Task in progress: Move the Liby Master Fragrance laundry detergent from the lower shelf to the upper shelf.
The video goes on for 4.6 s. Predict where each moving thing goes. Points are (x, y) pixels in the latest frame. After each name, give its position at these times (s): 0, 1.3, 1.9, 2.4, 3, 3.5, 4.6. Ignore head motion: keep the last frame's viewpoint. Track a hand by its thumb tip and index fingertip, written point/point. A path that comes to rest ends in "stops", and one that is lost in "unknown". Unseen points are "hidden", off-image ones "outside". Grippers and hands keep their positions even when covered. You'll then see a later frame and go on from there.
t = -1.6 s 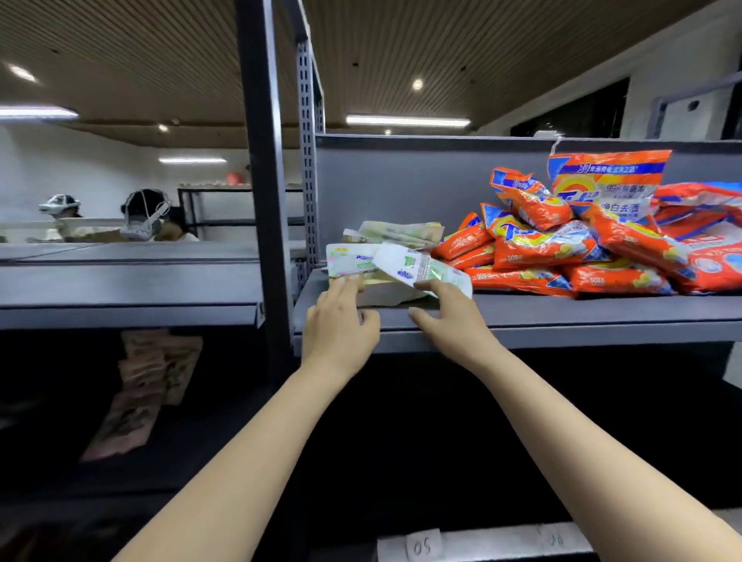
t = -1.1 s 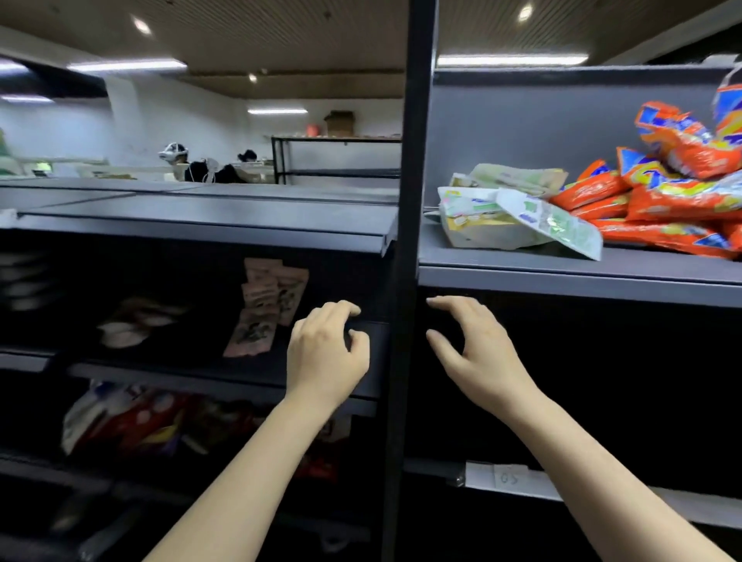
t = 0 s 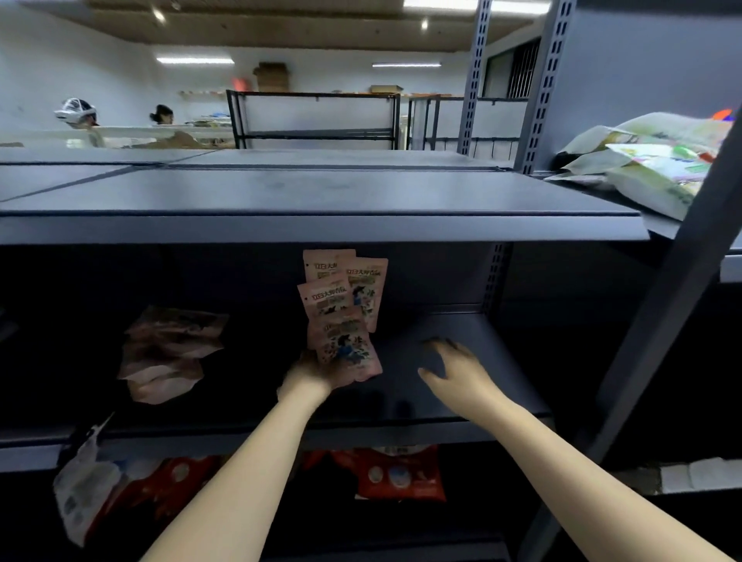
pink Liby detergent pouch: (345, 348) (298, 331) (320, 330) (392, 347) (669, 270) outside outside
pink Liby detergent pouch: (364, 293) (365, 293) (394, 304) (473, 321) outside outside outside
left hand: (361, 348)/(324, 355) (279, 326)/(286, 322) (305, 323)/(312, 320) (373, 335)/(382, 340) (654, 263)/(675, 288) outside outside
right hand: (418, 362)/(422, 335) (359, 316)/(380, 307) (412, 315)/(409, 316) (503, 340)/(492, 337) outside outside outside

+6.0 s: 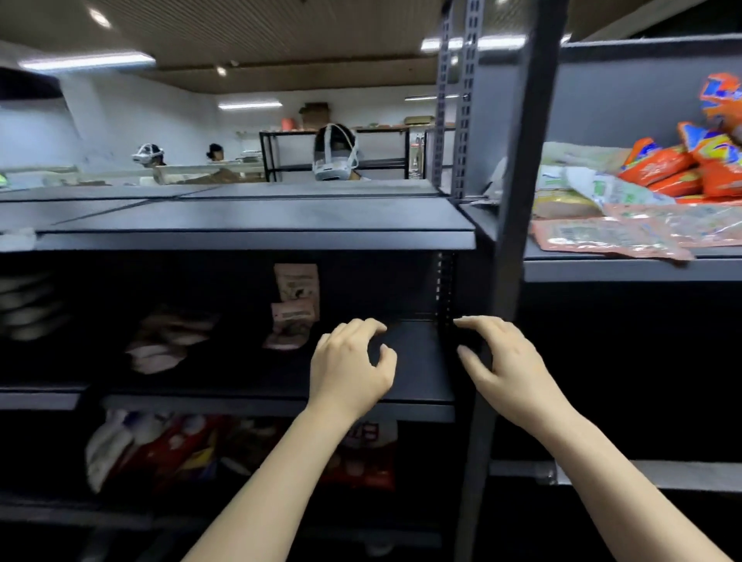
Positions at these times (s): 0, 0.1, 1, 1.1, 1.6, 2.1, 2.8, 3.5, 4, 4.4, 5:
pink Liby detergent pouch: (290, 324) (290, 324) (290, 324) (290, 324) (289, 325) (259, 316) (253, 314) (315, 322) (400, 284) (593, 203) (666, 148)
pink Liby detergent pouch: (298, 287) (298, 287) (298, 287) (298, 287) (298, 287) (298, 287) (307, 301) (384, 316) (523, 285) outside (714, 204)
left hand: (386, 344)/(386, 332) (342, 352)/(344, 338) (273, 339)/(260, 344) (276, 335)/(264, 342) (298, 322)/(264, 329) (255, 321)/(250, 322) (240, 312)/(244, 312) (295, 318)/(294, 335) (377, 280)/(384, 304) (557, 202)/(566, 220) (620, 154)/(634, 171)
right hand: (460, 350)/(453, 324) (418, 355)/(414, 329) (329, 344)/(332, 324) (330, 345)/(331, 325) (335, 339)/(336, 322) (308, 306)/(324, 291) (317, 296)/(319, 302) (409, 321)/(404, 316) (547, 282)/(550, 282) outside (720, 199)/(713, 200)

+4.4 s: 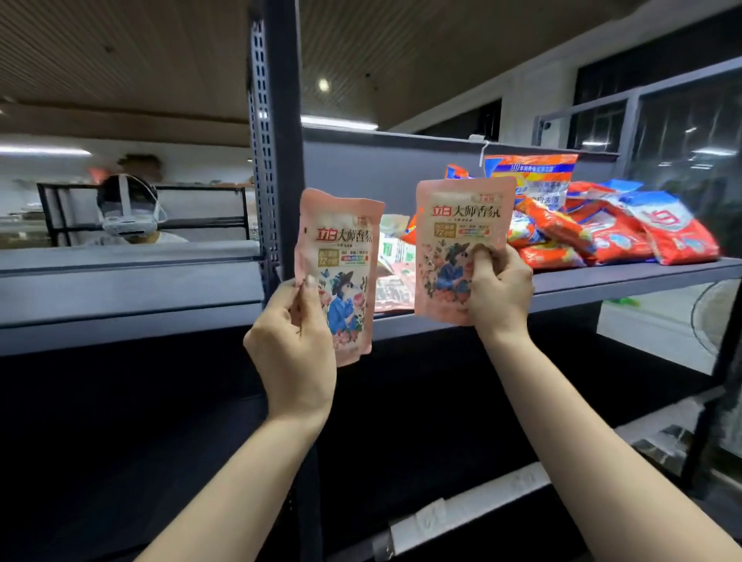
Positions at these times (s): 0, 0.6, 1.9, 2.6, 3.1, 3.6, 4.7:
pink Liby detergent pouch: (339, 276) (395, 222) (401, 264) stops
pink Liby detergent pouch: (461, 249) (446, 265) (452, 267) stops
left hand: (309, 276)/(324, 292) (382, 224)/(395, 239) (411, 276)/(399, 269) (119, 499)/(119, 481) outside outside outside
right hand: (482, 242)/(473, 243) (463, 256)/(462, 257) (458, 281)/(454, 268) (230, 491)/(231, 456) outside outside outside

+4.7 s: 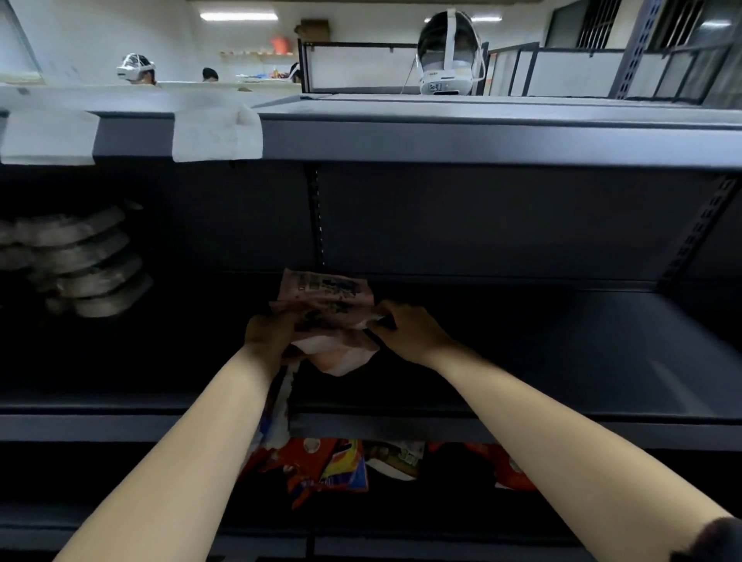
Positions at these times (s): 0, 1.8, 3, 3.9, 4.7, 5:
pink Liby detergent pouch: (313, 324) (322, 329) outside hidden outside outside
pink Liby detergent pouch: (354, 316) (444, 344) outside hidden outside outside
left hand: (307, 312)/(299, 316) (292, 346)/(282, 336) outside unknown
right hand: (367, 322)/(370, 309) (443, 335)/(437, 323) outside unknown

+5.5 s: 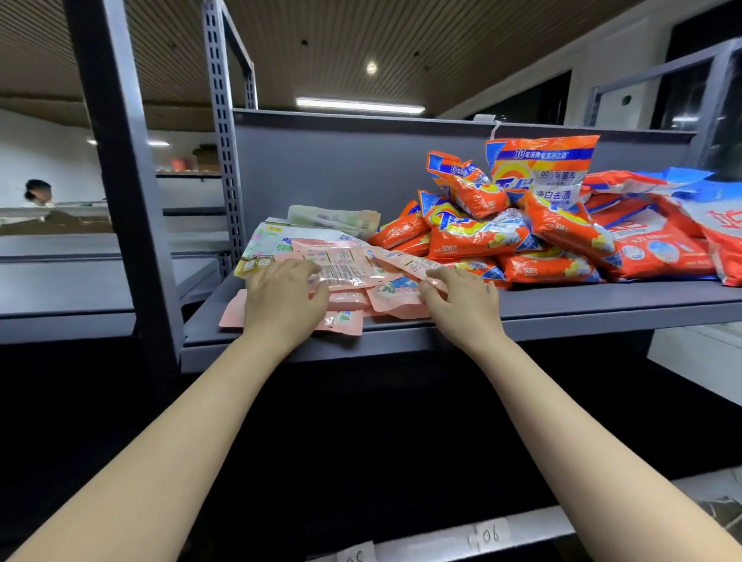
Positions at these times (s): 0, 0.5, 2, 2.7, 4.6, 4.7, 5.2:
pink Liby detergent pouch: (340, 267) (318, 273) stops
pink Liby detergent pouch: (415, 265) (438, 277) stops
left hand: (320, 277)/(318, 266) (259, 358)/(254, 341) outside outside outside outside outside
right hand: (424, 279)/(428, 270) (369, 375)/(369, 342) outside outside outside outside outside

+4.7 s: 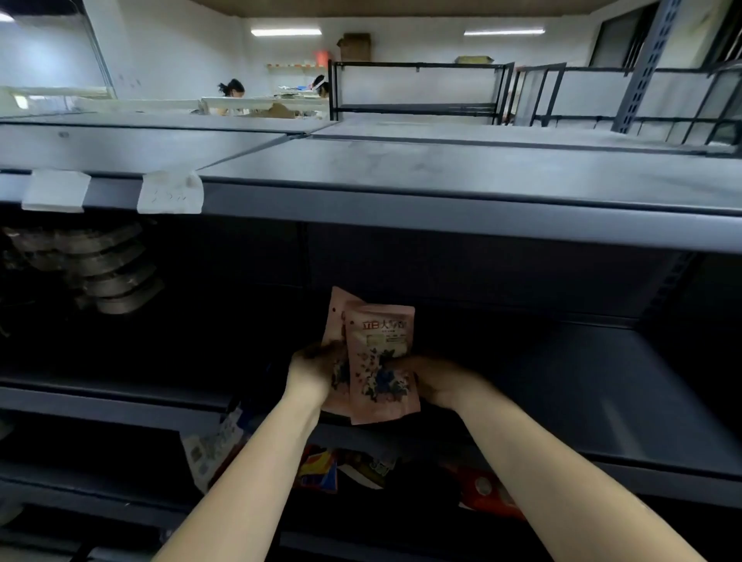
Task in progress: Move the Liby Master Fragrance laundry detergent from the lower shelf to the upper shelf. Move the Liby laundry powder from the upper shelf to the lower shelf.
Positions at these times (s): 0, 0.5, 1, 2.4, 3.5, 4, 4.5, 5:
pink Liby detergent pouch: (340, 351) (439, 362) (720, 458) hidden outside outside outside hidden
pink Liby detergent pouch: (381, 363) (522, 373) outside outside outside outside stops
left hand: (339, 343)/(344, 348) (419, 351)/(431, 353) (672, 436)/(678, 444) outside outside outside unknown
right hand: (379, 369)/(379, 360) (533, 381)/(533, 373) outside unknown

